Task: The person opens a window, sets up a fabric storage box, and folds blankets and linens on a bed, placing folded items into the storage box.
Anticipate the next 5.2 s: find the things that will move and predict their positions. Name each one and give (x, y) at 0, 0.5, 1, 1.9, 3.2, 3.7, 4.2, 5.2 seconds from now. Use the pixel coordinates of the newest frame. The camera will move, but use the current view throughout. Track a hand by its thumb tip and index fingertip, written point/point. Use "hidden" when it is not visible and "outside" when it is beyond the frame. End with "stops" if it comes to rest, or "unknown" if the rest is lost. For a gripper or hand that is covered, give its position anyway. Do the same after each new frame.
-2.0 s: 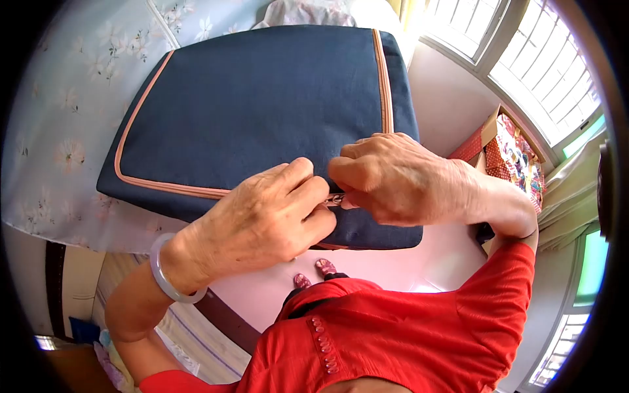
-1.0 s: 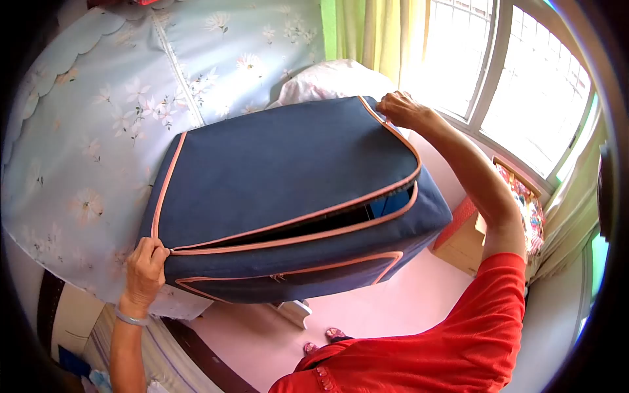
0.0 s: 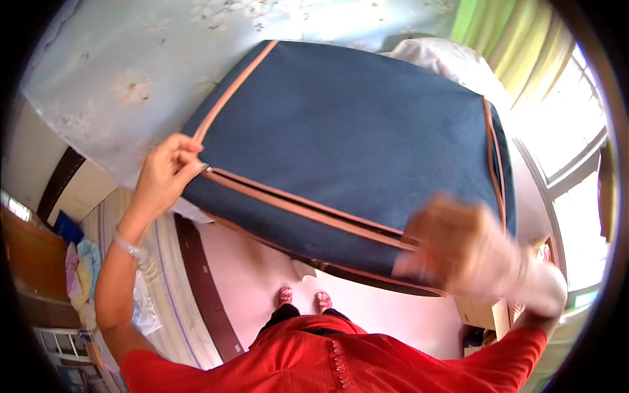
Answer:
navy fabric storage box with pink trim: (349, 162) (340, 159) (334, 171) (329, 197) (334, 196) (342, 199) (337, 201) (363, 182)
left hand: (197, 164)/(196, 160) (171, 153)/(171, 145) (168, 134)/(163, 127) (206, 113)/(233, 89) (266, 69)/(258, 69) (266, 22)/(259, 22) (282, 75)/(281, 59) (137, 315)/(135, 311)
right hand: (412, 251)/(420, 227) (233, 252)/(260, 207) (258, 278)/(261, 282) (239, 298)/(282, 295) (247, 224)/(280, 228) (208, 285)/(248, 277) (225, 305)/(245, 305) (230, 159)/(245, 145)

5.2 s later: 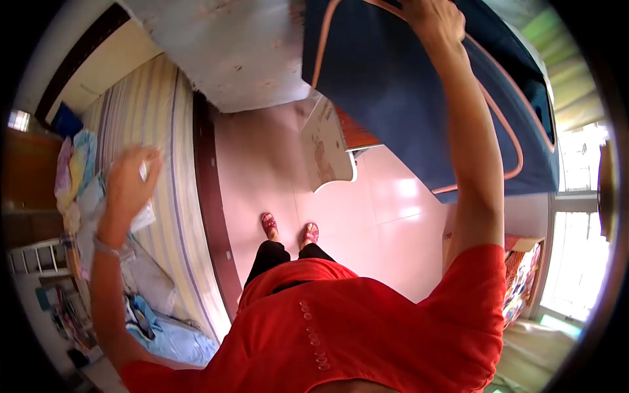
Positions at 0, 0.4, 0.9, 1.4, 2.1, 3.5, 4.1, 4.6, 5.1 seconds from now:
white folding lap table with bear print: (326, 145) (300, 135) (316, 142) (300, 143) (246, 132) (278, 151) (273, 155) stops
left hand: (158, 164)/(155, 160) (225, 298)/(223, 297) (220, 289)/(220, 291) (195, 259)/(195, 260) (169, 235)/(169, 235) (233, 216)/(234, 215) (232, 210)/(232, 209) (233, 225)/(232, 225) (222, 147)/(226, 147)
right hand: outside (334, 170)/(335, 165) (339, 163)/(349, 162) (308, 163)/(316, 163) (263, 140)/(268, 137) (314, 169)/(315, 167) (311, 168)/(316, 165) (274, 207)/(274, 207) (423, 270)/(421, 270)

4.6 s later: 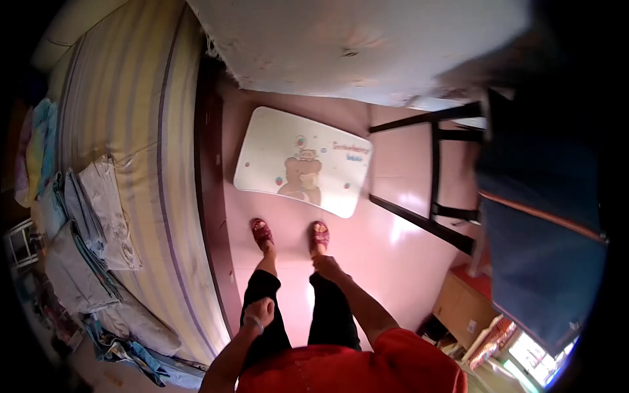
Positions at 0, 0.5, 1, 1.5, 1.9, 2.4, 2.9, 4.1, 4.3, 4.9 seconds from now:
navy fabric storage box with pink trim: (541, 231) (541, 231) (564, 236) (572, 259) (578, 284) (385, 340) (286, 213) (40, 145) (50, 105) (97, 47)
left hand: (272, 305)/(272, 306) (384, 371)/(384, 361) unknown
right hand: (318, 265)/(317, 263) (457, 351)/(454, 350) unknown

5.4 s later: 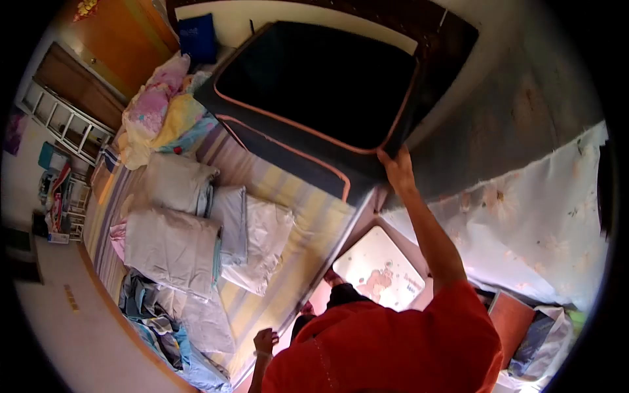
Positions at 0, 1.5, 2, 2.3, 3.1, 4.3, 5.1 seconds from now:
white folding lap table with bear print: (378, 270) (378, 270) (378, 274) (380, 278) (416, 303) (453, 313) (444, 315)
left hand: (270, 328)/(272, 327) (339, 359)/(339, 358) (342, 346)/(343, 344) (347, 344)/(347, 342) (313, 343)/(310, 345) (338, 357)/(336, 356) (332, 377)/(330, 375)
right hand: (381, 149)/(391, 140) (389, 326)/(390, 327) (398, 308)/(400, 309) (399, 309)/(398, 309) (426, 319)/(425, 319) (456, 331)/(460, 330) (404, 351)/(405, 349)

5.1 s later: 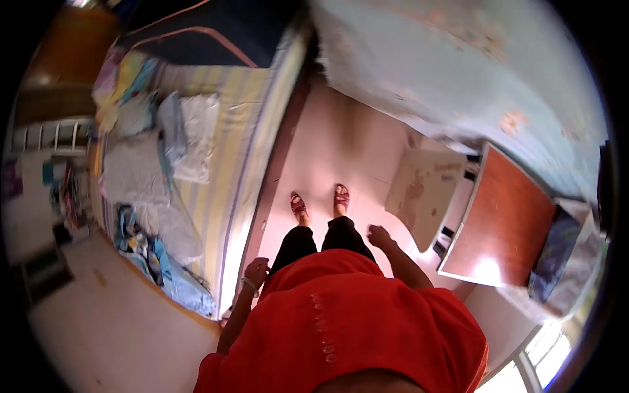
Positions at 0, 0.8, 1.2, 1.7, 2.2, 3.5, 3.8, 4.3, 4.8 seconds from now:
gray and teal blanket: (138, 169) (138, 169) (138, 169) (138, 169) (133, 173) (179, 211) (182, 216) (156, 214) (109, 201)
left hand: (265, 262)/(267, 262) (215, 267)/(219, 268) (229, 274)/(233, 274) (238, 246)/(245, 246) (264, 262)/(272, 261) (214, 245)/(212, 255) (215, 238)/(206, 248) (203, 233)/(186, 238) (128, 299)/(122, 294)
right hand: (368, 236)/(370, 233) (296, 204)/(302, 202) (309, 151)/(308, 149) (191, 118)/(194, 116) (146, 151)/(152, 141) (151, 205)/(146, 206) (157, 200)/(149, 197) (145, 182)/(139, 185) (96, 145)/(89, 147)

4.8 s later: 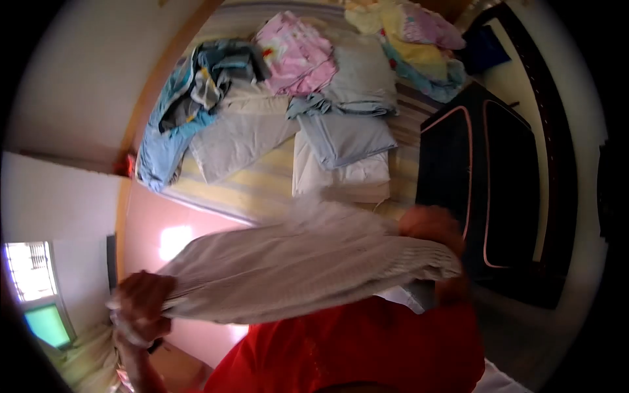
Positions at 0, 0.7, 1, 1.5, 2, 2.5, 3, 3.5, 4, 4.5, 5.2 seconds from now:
gray and teal blanket: (305, 265) (355, 114) (298, 154) (289, 156) (285, 158) (284, 163) (300, 173) (301, 164) (308, 167) (340, 173) (285, 175)
left hand: (167, 301)/(164, 285) (148, 182)/(154, 151) (266, 233)/(266, 206) (300, 208)/(301, 205) (211, 179)/(226, 188) (315, 194)/(313, 177) (263, 206)/(252, 203) (262, 197)/(254, 196) (257, 168)/(254, 171) (180, 171)/(180, 170) (206, 197)/(204, 202)
right hand: (397, 251)/(399, 225) (490, 172)/(513, 153) (385, 228)/(384, 218) (294, 217)/(296, 198) (316, 211)/(308, 199) (310, 181)/(313, 170) (338, 168)/(342, 169) (314, 195)/(320, 186) (332, 165)/(330, 146) (485, 154)/(486, 142) (321, 153)/(326, 130)

